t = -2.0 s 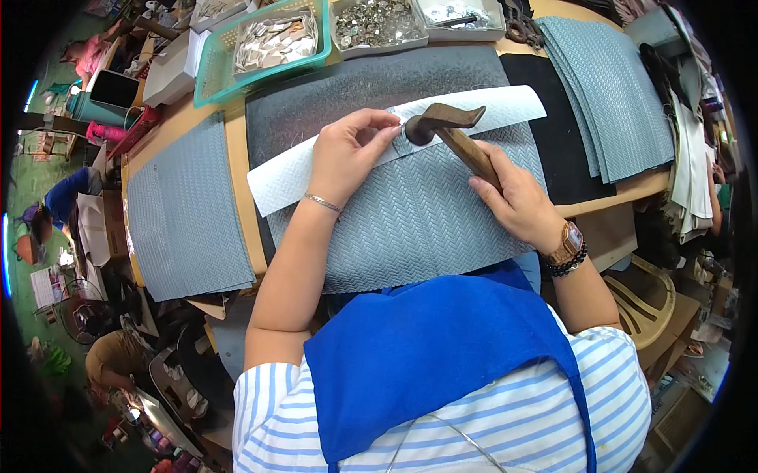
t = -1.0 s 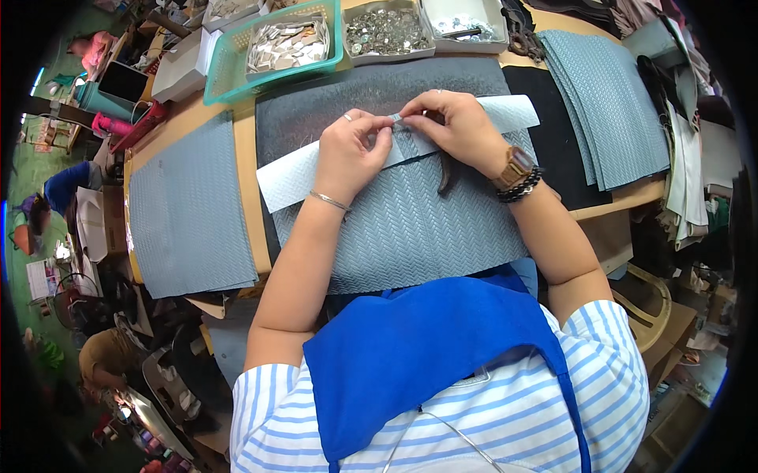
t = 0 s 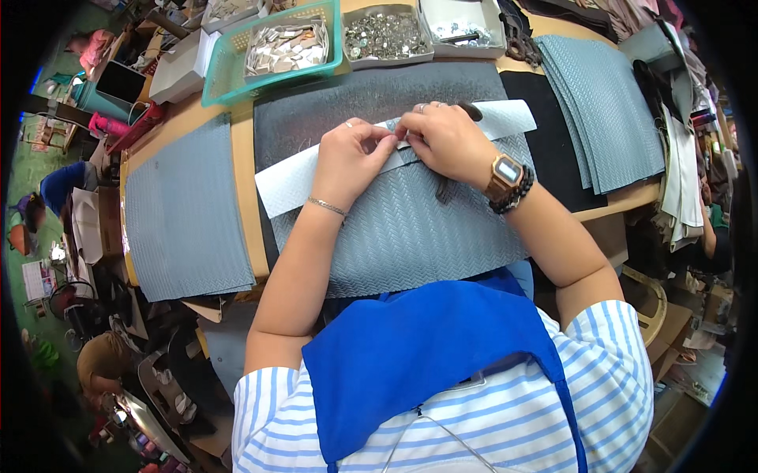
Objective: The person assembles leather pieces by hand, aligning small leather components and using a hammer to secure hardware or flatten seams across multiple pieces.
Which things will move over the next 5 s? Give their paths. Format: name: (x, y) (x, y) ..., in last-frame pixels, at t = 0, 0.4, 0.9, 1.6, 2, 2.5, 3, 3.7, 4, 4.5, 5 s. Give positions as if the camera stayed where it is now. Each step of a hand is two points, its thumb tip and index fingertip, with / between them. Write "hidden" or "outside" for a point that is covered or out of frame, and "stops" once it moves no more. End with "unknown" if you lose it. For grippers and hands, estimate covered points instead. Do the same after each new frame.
wooden-handled hammer: (445, 187) (445, 187) (445, 187) (490, 147) (454, 152) (432, 136) (466, 134) (558, 136) stops
blue woven leather panel: (405, 210) (409, 211) (406, 213) (409, 211) (407, 215) (403, 215) (400, 218) (246, 207) (193, 209) (180, 217) (180, 217)
blue woven leather panel: (604, 111) (604, 111) (604, 111) (604, 111) (604, 111) (604, 111) (604, 111) (604, 111) (611, 104) (552, 124) (430, 165)
left hand: (392, 141)/(389, 136) (385, 131)/(388, 120) (402, 145)/(399, 133) (400, 143)/(393, 139) (395, 148)/(390, 142) (410, 160)/(373, 98) (385, 166)/(357, 99) (119, 216)/(91, 205) (197, 228)/(157, 223) (230, 194)/(244, 171) (329, 212)/(321, 172)
right hand: (410, 137)/(405, 135) (404, 144)/(406, 137) (412, 152)/(404, 107) (496, 191)/(496, 156) (474, 187)/(471, 133) (472, 172)/(439, 130) (495, 170)/(485, 120) (587, 113)/(596, 92) (593, 123)/(603, 103) (533, 136)/(521, 137) (397, 47)/(398, 35)

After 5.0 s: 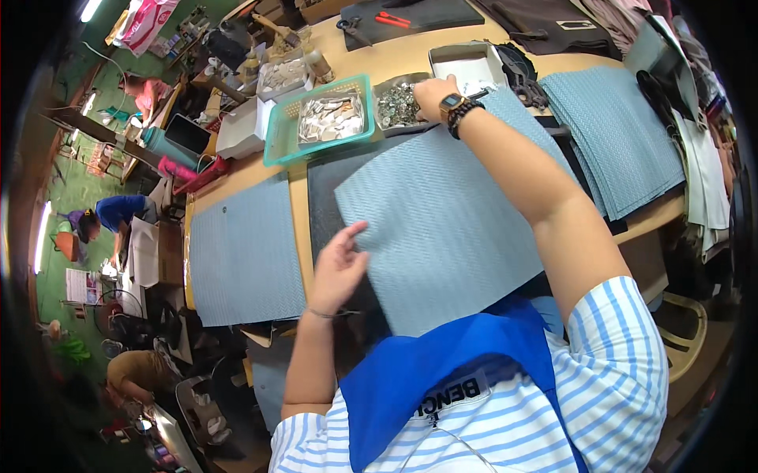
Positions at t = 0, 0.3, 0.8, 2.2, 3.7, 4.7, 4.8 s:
blue woven leather panel: (452, 213) (431, 231) (431, 231) (425, 233) (429, 232) (435, 255) (433, 257)
metal snap fastener: hidden (420, 101) (407, 161) (414, 152) (410, 160) hidden hidden
left hand: (372, 255)/(366, 222) (324, 243)/(323, 220) (407, 171)/(403, 154) (396, 161)/(390, 152) (401, 172)/(404, 154) (437, 213)/(432, 212) (436, 214)/(431, 212)
right hand: (426, 111)/(426, 100) (419, 97)/(420, 96) (410, 154)/(408, 152) (417, 158)/(420, 150) (424, 164)/(417, 155) (344, 127)/(345, 120) (342, 131)/(345, 123)

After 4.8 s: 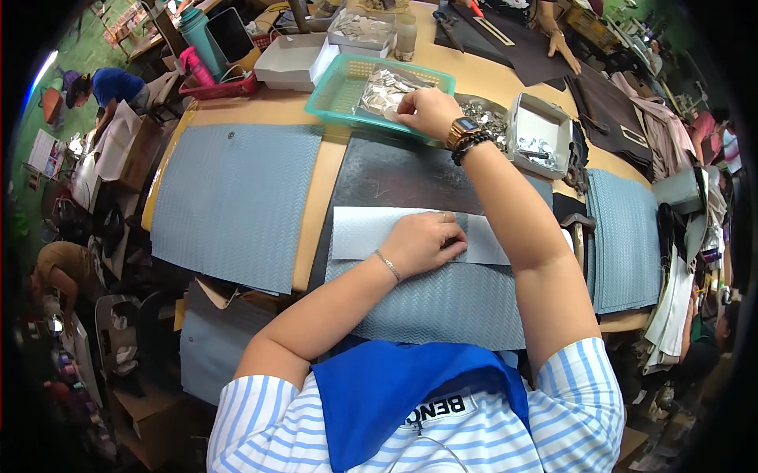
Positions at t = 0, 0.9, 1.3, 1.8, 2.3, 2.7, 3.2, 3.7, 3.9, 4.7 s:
small metal washer: hidden hidden hidden hidden hidden hidden hidden (526, 137) (539, 137) (458, 237)
left hand: (464, 245)/(458, 240) (460, 234)/(463, 216) (455, 236)/(458, 217) (451, 236)/(452, 218) (449, 238)/(454, 217) (452, 242)/(451, 236) (458, 241)/(455, 237) (459, 240)/(456, 240) (460, 240)/(457, 236) (458, 249)/(460, 219)
right hand: (400, 117)/(404, 111) (471, 243)/(471, 234) (468, 240)/(472, 229) (465, 241)/(472, 230) (464, 239)/(470, 223) (475, 228)/(480, 216) (525, 138)/(529, 134) (527, 130)/(529, 130) (538, 127)/(535, 123) (464, 239)/(465, 233)

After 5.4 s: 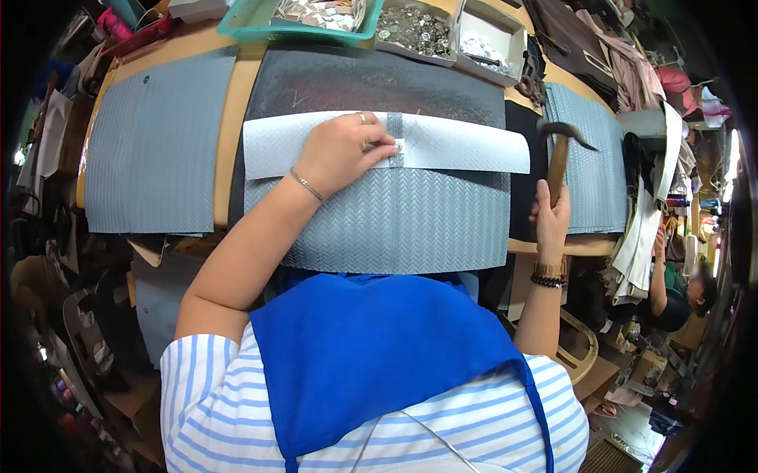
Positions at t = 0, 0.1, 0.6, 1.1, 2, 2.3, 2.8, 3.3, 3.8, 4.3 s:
wooden-handled hammer: (558, 166) (550, 162) (465, 165) (432, 151) (532, 174) stops
blue woven leather panel: (385, 199) (384, 198) (383, 197) (382, 198) (375, 164) (253, 155) (199, 145) (154, 138) stops
blue woven leather panel: (595, 166) (595, 166) (595, 166) (595, 166) (595, 166) (595, 166) (590, 158) (495, 164) (390, 170) (387, 170)
metal snap fastener: hidden hidden hidden hidden (381, 82) (258, 45) (148, 74) stops
left hand: (391, 150)/(390, 143) (389, 152)/(388, 144) (385, 151)/(382, 144) (393, 165)/(384, 86) (283, 135)/(274, 122) (141, 114)/(133, 94) unknown
right hand: (538, 183)/(545, 175) (525, 188)/(530, 174) (459, 205)/(474, 158) (465, 196)/(448, 149) (546, 172)/(556, 159) (575, 170)/(590, 159) (580, 169)/(590, 160) (440, 184)/(441, 140) (421, 37)/(421, 32) (420, 36)/(416, 32)

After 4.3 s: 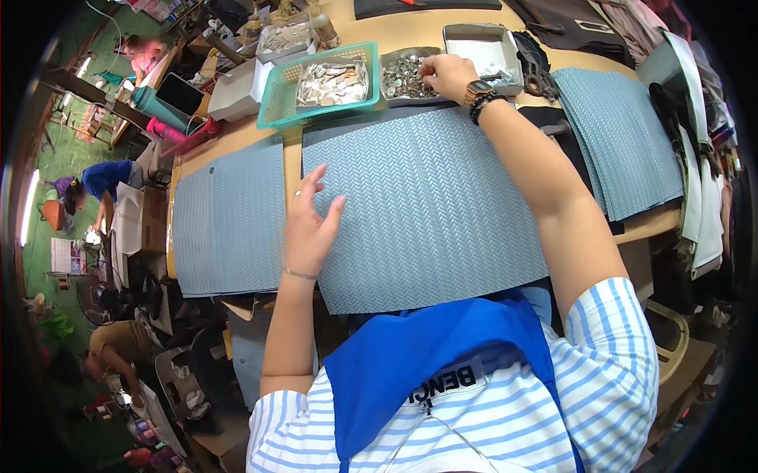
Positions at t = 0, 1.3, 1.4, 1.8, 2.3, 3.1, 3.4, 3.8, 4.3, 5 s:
blue woven leather panel: (429, 210) (431, 208) (430, 208) (427, 212) (423, 210) (425, 209) (422, 211) (424, 214) (424, 215) (434, 236)
metal snap fastener: (423, 78) (439, 94) (432, 95) (412, 117) (413, 126) (413, 129) (413, 130) (411, 135) (411, 138) hidden
left hand: (343, 199)/(323, 166) (431, 90)/(435, 97) (425, 93)/(430, 98) (407, 115)/(407, 114) (401, 129)/(395, 124) (409, 137)/(399, 113) (404, 138)/(401, 115) (396, 141)/(400, 130) (396, 144)/(404, 135) (427, 204)/(424, 195)
right hand: (428, 78)/(424, 75) (442, 92)/(447, 86) (437, 96)/(439, 88) (417, 119)/(412, 106) (418, 132)/(417, 123) (415, 125)/(412, 109) (421, 136)/(418, 126) (422, 137)/(424, 135) (421, 143)/(421, 139) (442, 196)/(443, 189)

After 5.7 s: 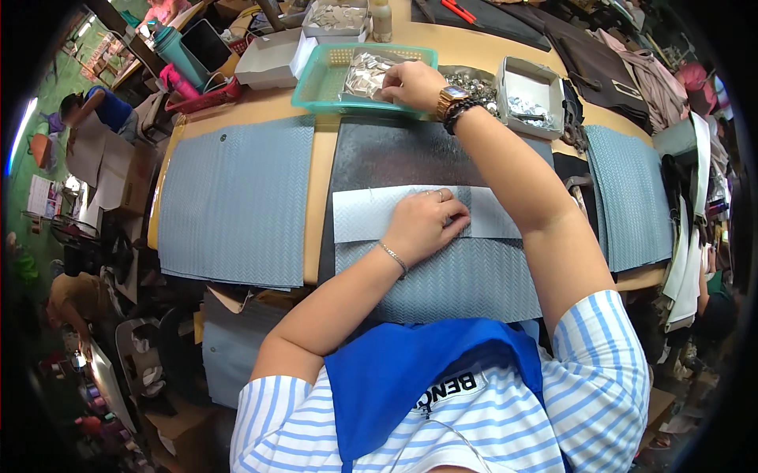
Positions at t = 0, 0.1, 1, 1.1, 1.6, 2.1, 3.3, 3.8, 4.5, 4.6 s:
blue woven leather panel: (441, 258) (442, 257) (441, 255) (442, 255) (440, 258) (442, 258) (448, 269) (448, 267) (457, 259) (456, 252)
small white backing patch: hidden hidden hidden hidden (428, 78) (412, 75) hidden hidden hidden hidden
left hand: (466, 220)/(461, 216) (466, 220)/(461, 216) (465, 218)/(459, 214) (466, 219)/(460, 215) (463, 218)/(458, 215) (465, 219)/(459, 216) (451, 213)/(453, 192) (450, 214)/(451, 199) (456, 218)/(454, 214) (458, 218)/(454, 215)
right hand: (384, 94)/(388, 88) (388, 90)/(391, 85) (389, 92)/(387, 92) (389, 90)/(389, 89) (411, 79)/(409, 74) (416, 77)/(416, 70) (468, 215)/(473, 203) (466, 212)/(471, 198) (484, 178)/(486, 166) (512, 125)/(513, 120)

